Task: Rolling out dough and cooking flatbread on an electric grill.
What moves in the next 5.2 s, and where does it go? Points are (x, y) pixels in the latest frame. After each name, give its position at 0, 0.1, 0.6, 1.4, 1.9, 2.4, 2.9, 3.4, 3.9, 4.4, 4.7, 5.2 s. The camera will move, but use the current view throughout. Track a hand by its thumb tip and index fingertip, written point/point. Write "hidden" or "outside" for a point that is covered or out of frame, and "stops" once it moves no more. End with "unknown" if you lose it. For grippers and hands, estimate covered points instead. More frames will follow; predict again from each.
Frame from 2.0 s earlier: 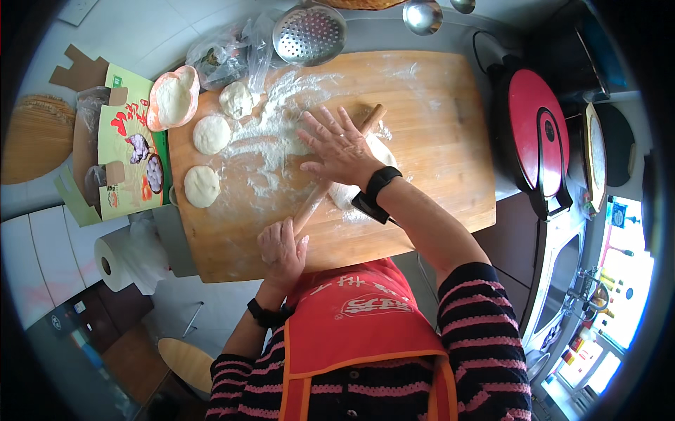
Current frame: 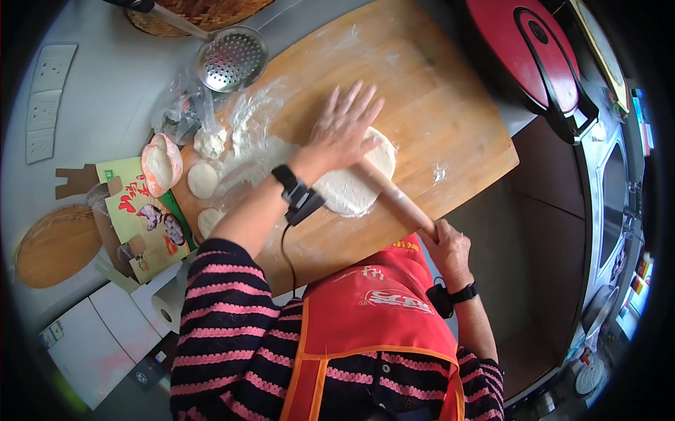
wooden rolling pin: (388, 188) (365, 204) (395, 151) (400, 182) (383, 190) (364, 201) (408, 174) (424, 117) (345, 123) (365, 154) (368, 164) (359, 113)
flattened dough sheet: (354, 173) (354, 173) (354, 173) (354, 173) (350, 170) (377, 167) (401, 155) (411, 103) (339, 111) (340, 145) (343, 147) (346, 118)
left hand: (384, 145)/(384, 102) (343, 182)/(338, 139) (310, 154)/(303, 133) (300, 156)/(295, 136) (331, 140)/(325, 135) (382, 171)/(377, 167) (408, 243)/(417, 215) (333, 151)/(315, 122) (275, 170)/(248, 151) (356, 173)/(339, 147) (364, 167)/(336, 136) unknown
right hand: (422, 232)/(438, 234) (409, 248)/(423, 248) (399, 234)/(404, 233) (394, 237)/(393, 249) (370, 242)/(365, 245) (337, 248)/(340, 238) (403, 240)/(405, 247) (444, 188)/(440, 192) (414, 132)/(419, 120) (350, 187)/(341, 144) (357, 181)/(351, 139) (348, 127)/(347, 86)

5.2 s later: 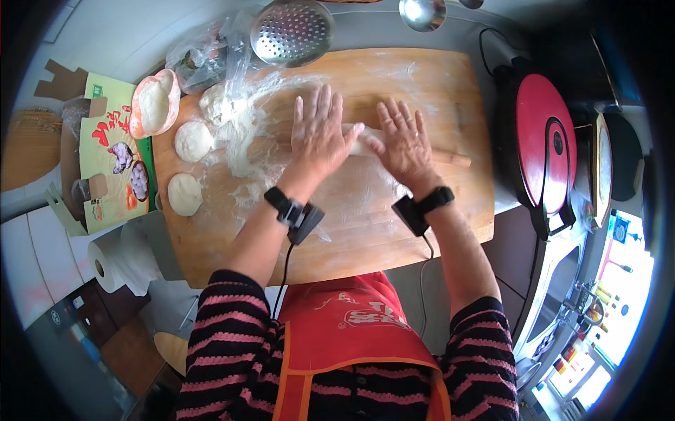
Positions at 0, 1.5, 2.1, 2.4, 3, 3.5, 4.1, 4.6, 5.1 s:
wooden rolling pin: (380, 143) (358, 235) (374, 204) (404, 197) (363, 167) (354, 221) (372, 153) (371, 158) (358, 190)
flattened dough sheet: (365, 141) (347, 190) (366, 188) (398, 188) (357, 154) (351, 181) (357, 145) (356, 148) (350, 172)
right hand: (364, 151)/(380, 114) (418, 256)/(416, 236) (365, 271)/(364, 271) (400, 260)/(400, 266) (400, 183)/(408, 152) (331, 251)/(349, 207) (383, 168)/(409, 136) (346, 194)/(368, 151) (352, 239)/(355, 198)

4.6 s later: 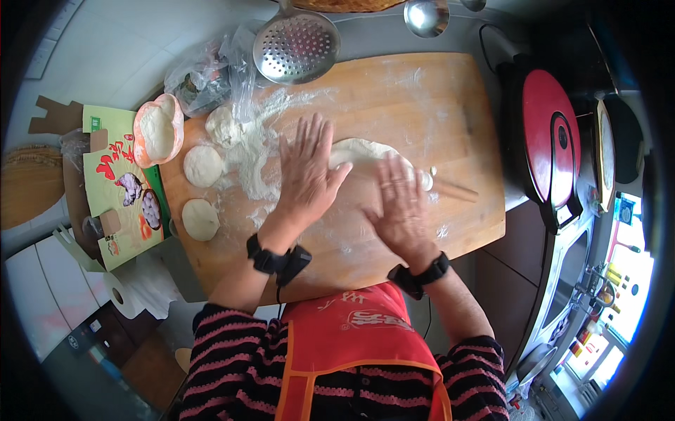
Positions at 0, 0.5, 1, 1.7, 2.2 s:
wooden rolling pin: (385, 169) (374, 202) (405, 212) (393, 221) (400, 218)
flattened dough sheet: (369, 160) (365, 184) (364, 198) (367, 198) (361, 204)
left hand: (343, 169)/(324, 129) (275, 202)/(319, 211) (298, 196)/(317, 210) (347, 209)/(352, 203) (308, 233)/(305, 226)
right hand: (362, 206)/(381, 162) (372, 250)/(372, 210) (419, 276)/(426, 267) (389, 291)/(386, 292) (391, 287)/(386, 286)

